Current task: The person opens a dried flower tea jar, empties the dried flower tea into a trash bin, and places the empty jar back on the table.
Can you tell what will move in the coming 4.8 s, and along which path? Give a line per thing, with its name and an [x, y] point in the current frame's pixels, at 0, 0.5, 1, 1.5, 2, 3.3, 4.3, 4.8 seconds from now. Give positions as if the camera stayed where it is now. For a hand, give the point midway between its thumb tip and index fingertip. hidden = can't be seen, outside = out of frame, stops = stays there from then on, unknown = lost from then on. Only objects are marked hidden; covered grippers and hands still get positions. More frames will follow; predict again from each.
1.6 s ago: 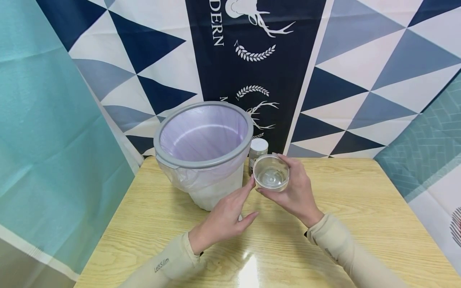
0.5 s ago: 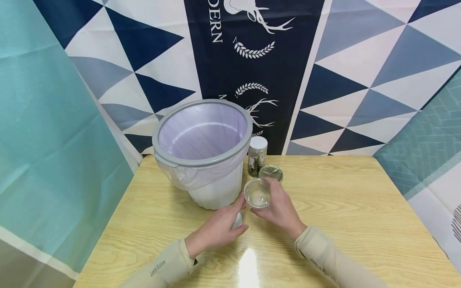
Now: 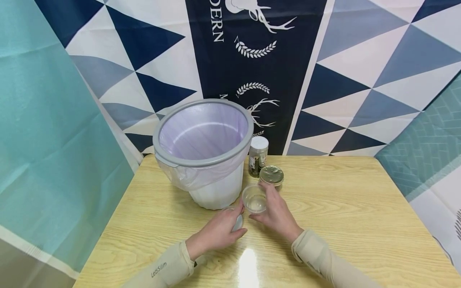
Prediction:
empty clear plastic jar: [256, 200] [255, 204] [255, 205] [256, 206] [258, 212] stops
clear jar of dark dried flower tea: [272, 181] [272, 181] [272, 181] [272, 181] [272, 181] [273, 180] [282, 175] [283, 172]
gold metal jar lid: [272, 174] [272, 174] [272, 174] [272, 174] [272, 174] [272, 175] [279, 172] [279, 168]
left hand: [252, 213] [251, 216] [251, 216] [251, 216] [248, 211] [284, 182] [286, 175] [288, 169]
right hand: [262, 200] [262, 205] [262, 205] [263, 206] [265, 203] [282, 177] [286, 174] [286, 171]

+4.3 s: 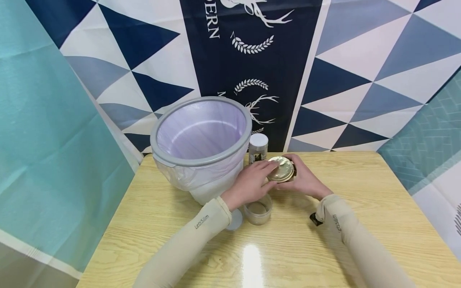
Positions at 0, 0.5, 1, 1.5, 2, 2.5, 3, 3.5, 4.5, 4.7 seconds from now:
clear jar of dark dried flower tea: [282, 172] [283, 169] [283, 169] [283, 169] [282, 170] [279, 173] [277, 177] [274, 183] [277, 180] [277, 180]
gold metal jar lid: [279, 169] [279, 165] [279, 166] [279, 166] [277, 167] [275, 170] [272, 174] [270, 181] stops
left hand: [286, 172] [288, 166] [290, 164] [289, 163] [288, 162] [285, 165] [285, 170] [284, 178] stops
right hand: [286, 171] [287, 168] [286, 169] [285, 167] [282, 170] [280, 171] [278, 177] [273, 184] [277, 181] [277, 181]

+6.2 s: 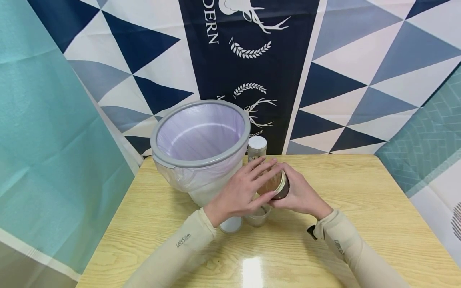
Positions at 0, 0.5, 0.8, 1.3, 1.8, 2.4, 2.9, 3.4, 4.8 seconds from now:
left hand: [286, 180] [288, 183] [287, 180] [287, 186] [286, 178] [289, 188] [288, 191] [289, 186] [289, 189]

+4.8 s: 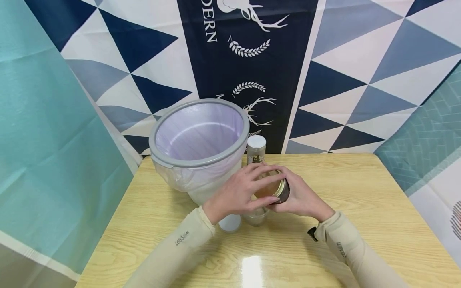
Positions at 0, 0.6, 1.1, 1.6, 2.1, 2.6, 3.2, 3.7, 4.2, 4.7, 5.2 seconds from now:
gold metal jar lid: [269, 185] [270, 185] [270, 185] [270, 187] [269, 187] [269, 187] [269, 187] [265, 185] [257, 192] [232, 217] [205, 227]
left hand: [289, 189] [287, 193] [290, 184] [287, 190] [288, 182] [286, 184] [287, 184] [282, 183] [269, 189] [246, 215] [217, 225]
right hand: [275, 188] [276, 188] [275, 190] [275, 189] [275, 190] [275, 190] [276, 190] [277, 189] [279, 189] [281, 187] [284, 185]

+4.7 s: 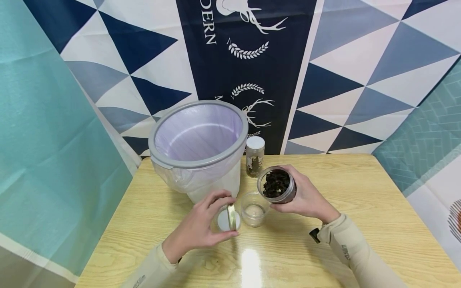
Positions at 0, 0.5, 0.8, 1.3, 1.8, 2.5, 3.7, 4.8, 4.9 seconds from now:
clear jar of dark dried flower tea: [278, 185] [281, 183] [286, 179] [290, 177] [291, 176] [299, 170] [300, 156] [232, 97] [230, 97]
gold metal jar lid: [231, 218] [204, 228] [196, 231] stops
left hand: [245, 216] [217, 226] [207, 228] [207, 228] [208, 227] [171, 196] [167, 125] [170, 122] [170, 122]
right hand: [280, 188] [283, 185] [287, 181] [290, 179] [291, 178] [300, 171] [299, 156] [239, 100] [238, 100]

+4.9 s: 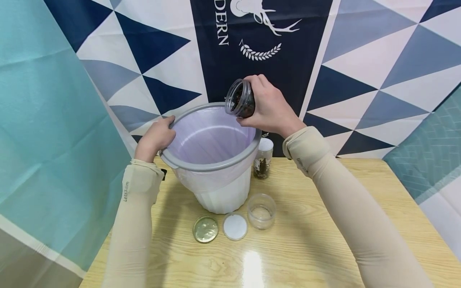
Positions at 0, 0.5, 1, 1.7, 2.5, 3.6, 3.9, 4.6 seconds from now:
clear jar of dark dried flower tea: [241, 98] [239, 93] [238, 93] [238, 94] [238, 92] stops
right hand: [249, 101] [248, 94] [248, 94] [249, 94] [248, 90] [245, 83] [245, 78] [245, 75]

